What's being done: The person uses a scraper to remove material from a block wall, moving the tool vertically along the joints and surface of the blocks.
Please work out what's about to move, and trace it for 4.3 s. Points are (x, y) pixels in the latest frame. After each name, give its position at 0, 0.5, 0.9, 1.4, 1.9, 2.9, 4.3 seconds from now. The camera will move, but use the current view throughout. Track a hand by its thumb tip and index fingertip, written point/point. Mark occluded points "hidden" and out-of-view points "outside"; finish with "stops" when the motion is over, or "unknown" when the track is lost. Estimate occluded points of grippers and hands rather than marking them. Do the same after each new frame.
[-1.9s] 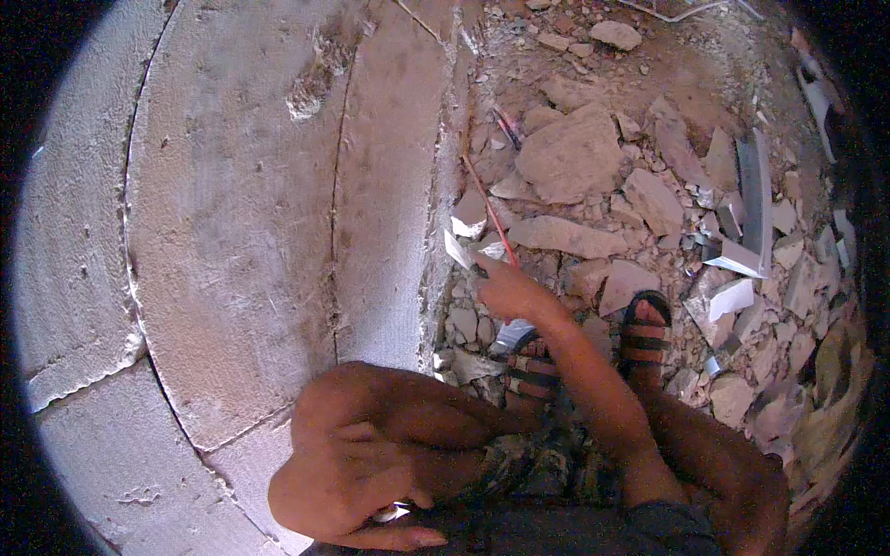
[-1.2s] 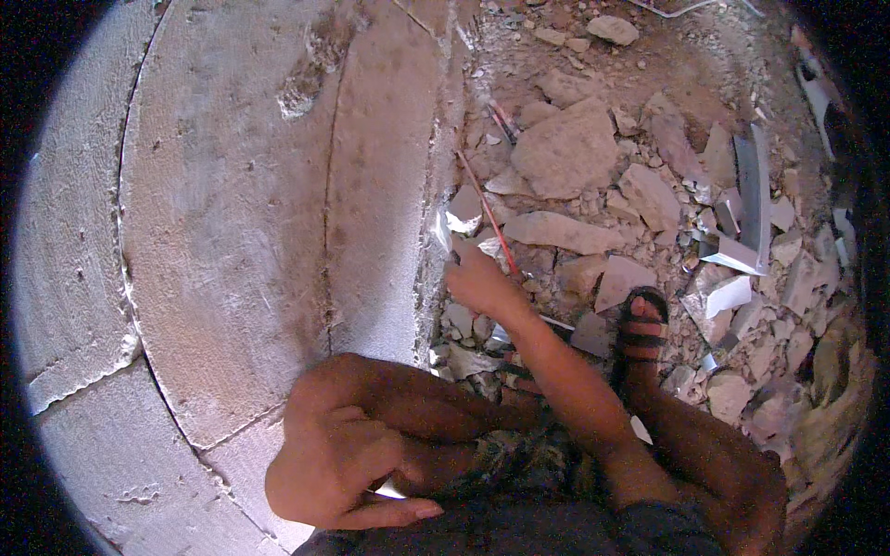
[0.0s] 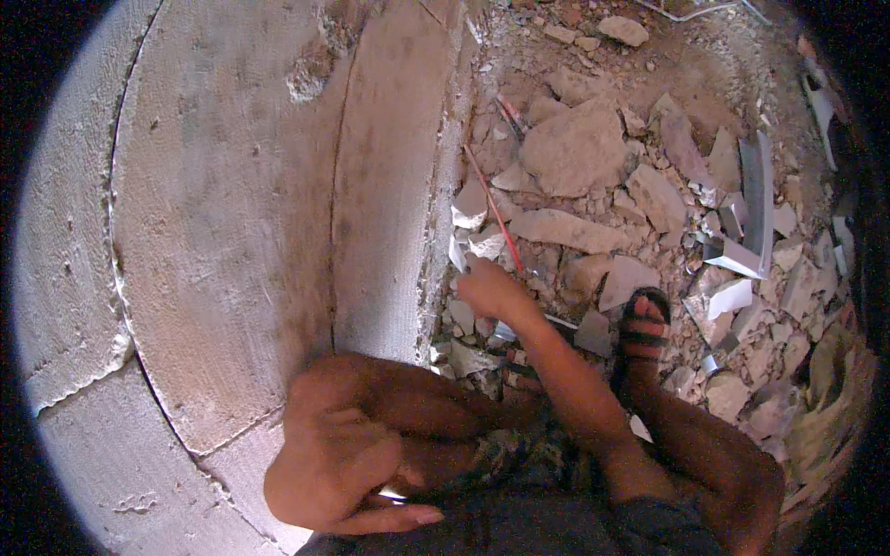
metal scraper with dark handle: (462, 263) (451, 263) (463, 261) (489, 262) (474, 234) (462, 245) (442, 263)
left hand: (437, 507)/(431, 436) (434, 516)/(429, 445) (435, 521)/(433, 463) (432, 511)/(448, 463) (420, 521)/(410, 485) (426, 519)/(417, 487) (413, 520)/(407, 493)
right hand: (464, 278)/(466, 269) (453, 282)/(461, 265) (470, 281)/(471, 270) (503, 276)/(487, 258) (509, 227)/(493, 217) (493, 231)/(471, 226) (467, 251)/(444, 250)

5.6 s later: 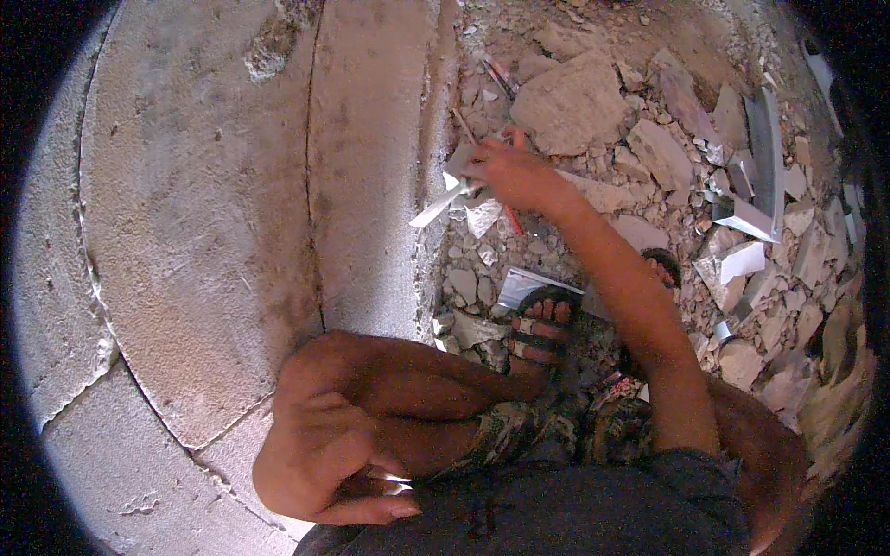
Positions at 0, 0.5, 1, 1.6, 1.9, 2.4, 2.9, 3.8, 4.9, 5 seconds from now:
metal scraper with dark handle: (453, 195) (433, 218) (433, 207) (436, 203) (436, 213) (443, 212) (442, 211) (447, 215) (443, 267) (444, 282)
left hand: (402, 488)/(396, 464) (400, 495)/(395, 467) (401, 494)/(396, 463) (401, 501)/(398, 467) (407, 498)/(407, 460) (430, 488)/(429, 448) (432, 494)/(437, 450) (459, 496)/(468, 440) (414, 512)/(426, 466) (428, 502)/(442, 453)
right hand: (490, 192)/(467, 179) (455, 204)/(434, 204) (458, 193)/(434, 192) (464, 190)/(440, 185) (466, 198)/(439, 195) (470, 196)/(444, 194) (474, 201)/(445, 194) (478, 208)/(457, 203) (469, 292)/(458, 284) (473, 303)/(464, 294)

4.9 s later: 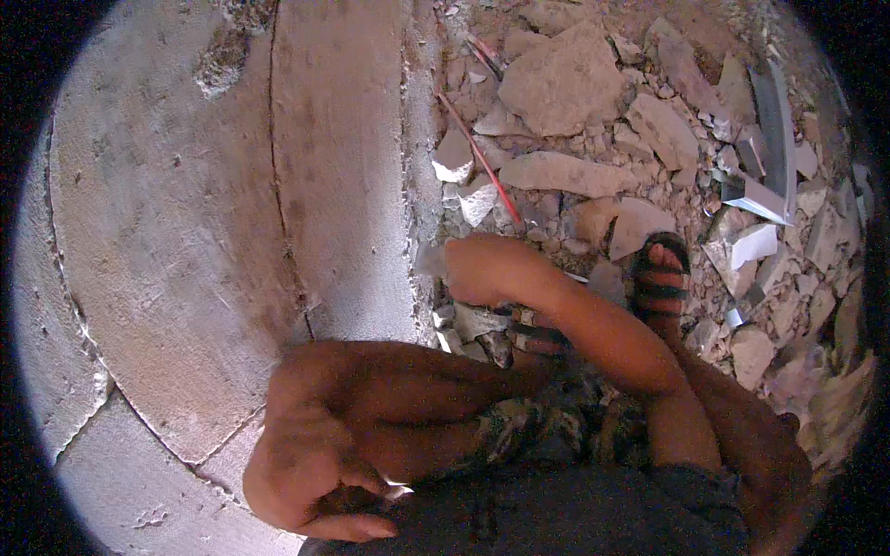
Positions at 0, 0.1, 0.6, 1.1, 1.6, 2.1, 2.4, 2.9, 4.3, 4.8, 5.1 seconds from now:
metal scraper with dark handle: (438, 261) (440, 276) (444, 221) (421, 249) (420, 218) (420, 228) (425, 168) (417, 197) (402, 99) (413, 69) (405, 99)
left hand: (395, 533)/(407, 488) (409, 523)/(423, 475) (398, 526)/(411, 480) (416, 514)/(427, 468) (392, 510)/(393, 473) unknown
right hand: (466, 286)/(455, 278) (471, 297)/(462, 286) (453, 257)/(454, 222) (424, 275)/(425, 241) (422, 247)/(428, 213) (425, 250)/(426, 217) (424, 194)/(428, 162) (422, 221)/(425, 183) (403, 125)/(410, 106) (413, 94)/(420, 73) (408, 112)/(414, 90)

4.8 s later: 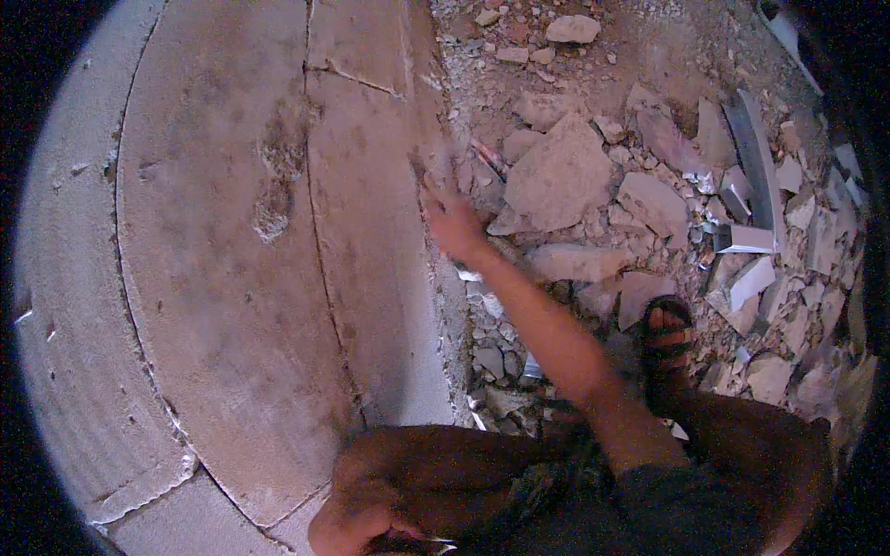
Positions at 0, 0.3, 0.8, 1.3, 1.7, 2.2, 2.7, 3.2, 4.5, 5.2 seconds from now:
metal scraper with dark handle: (424, 185) (421, 215) (411, 166) (412, 119) (418, 112) (410, 126) (418, 88) (397, 95) (401, 77) (414, 76)
right hand: (427, 209)/(431, 187) (425, 228)/(427, 205) (413, 178)/(415, 164) (413, 134)/(417, 123) (420, 124)/(425, 119) (412, 135)/(415, 124) (412, 98)/(418, 117) (398, 95)/(403, 111) (402, 86)/(406, 80) (415, 92)/(415, 79)

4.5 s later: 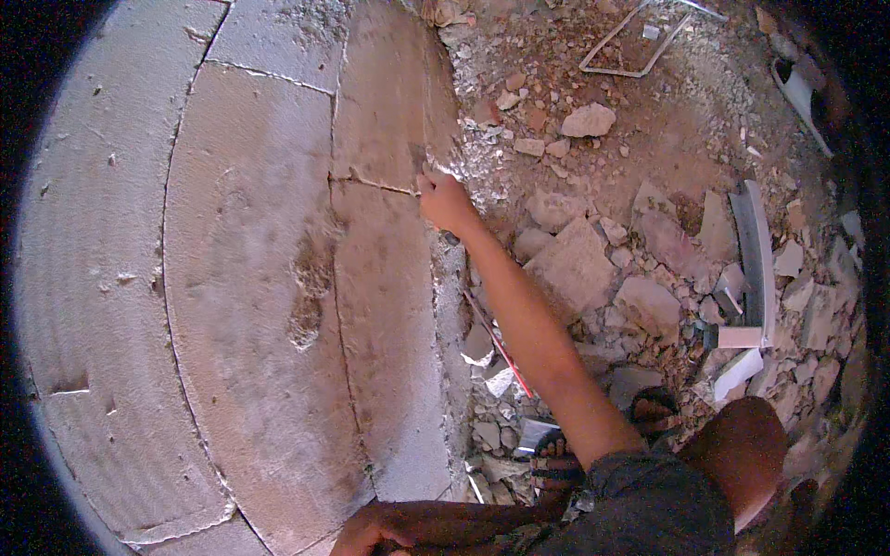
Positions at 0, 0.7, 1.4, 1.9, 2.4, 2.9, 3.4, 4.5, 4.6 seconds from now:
metal scraper with dark handle: (421, 167) (434, 167) (429, 173) (442, 174) (439, 166) (443, 154) (402, 136) (343, 65) (333, 61)
left hand: (404, 549)/(400, 540) (407, 548)/(402, 539) (401, 540)/(399, 537) (402, 545)/(398, 539) (403, 546)/(399, 539) outside/(402, 548) outside/(424, 552) outside/(411, 548) (414, 551)/(412, 545)
right hand: (422, 179)/(427, 168) (435, 185)/(435, 167) (433, 186)/(435, 167) (443, 187)/(447, 172) (443, 178)/(442, 166) (441, 169)/(449, 144) (406, 161)/(409, 134) (346, 85)/(351, 88) (340, 82)/(344, 85)

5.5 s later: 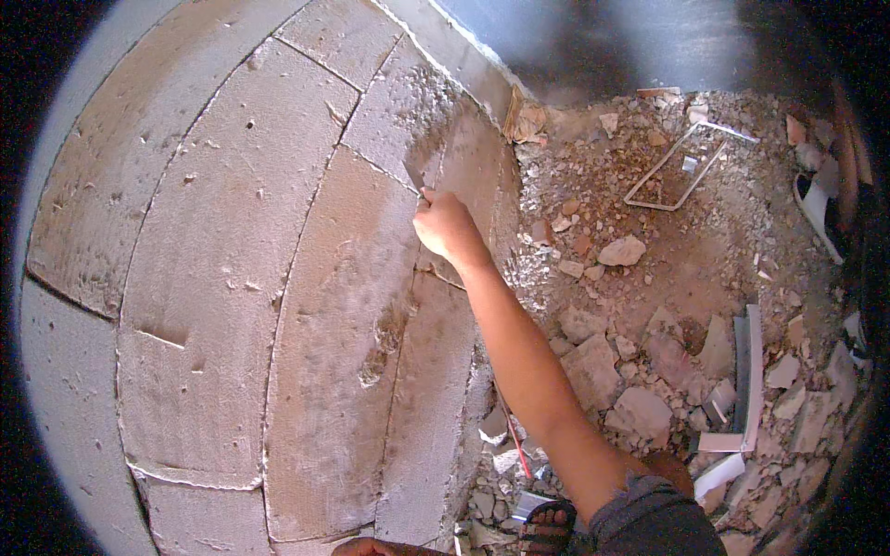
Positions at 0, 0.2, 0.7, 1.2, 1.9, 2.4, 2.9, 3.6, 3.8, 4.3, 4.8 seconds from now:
metal scraper with dark handle: (420, 189) (425, 165) (422, 164) (434, 168) (436, 172) (428, 170) (424, 158) (424, 166) (431, 157) (416, 165) (430, 173)
right hand: (422, 212)/(422, 202) (426, 186)/(426, 179) (418, 186)/(422, 182) (437, 192)/(437, 196) (446, 198)/(440, 193) (434, 192)/(434, 186) (430, 183)/(430, 191) (430, 186)/(428, 189) (438, 187)/(439, 188) (422, 187)/(425, 194) (442, 191)/(441, 191)

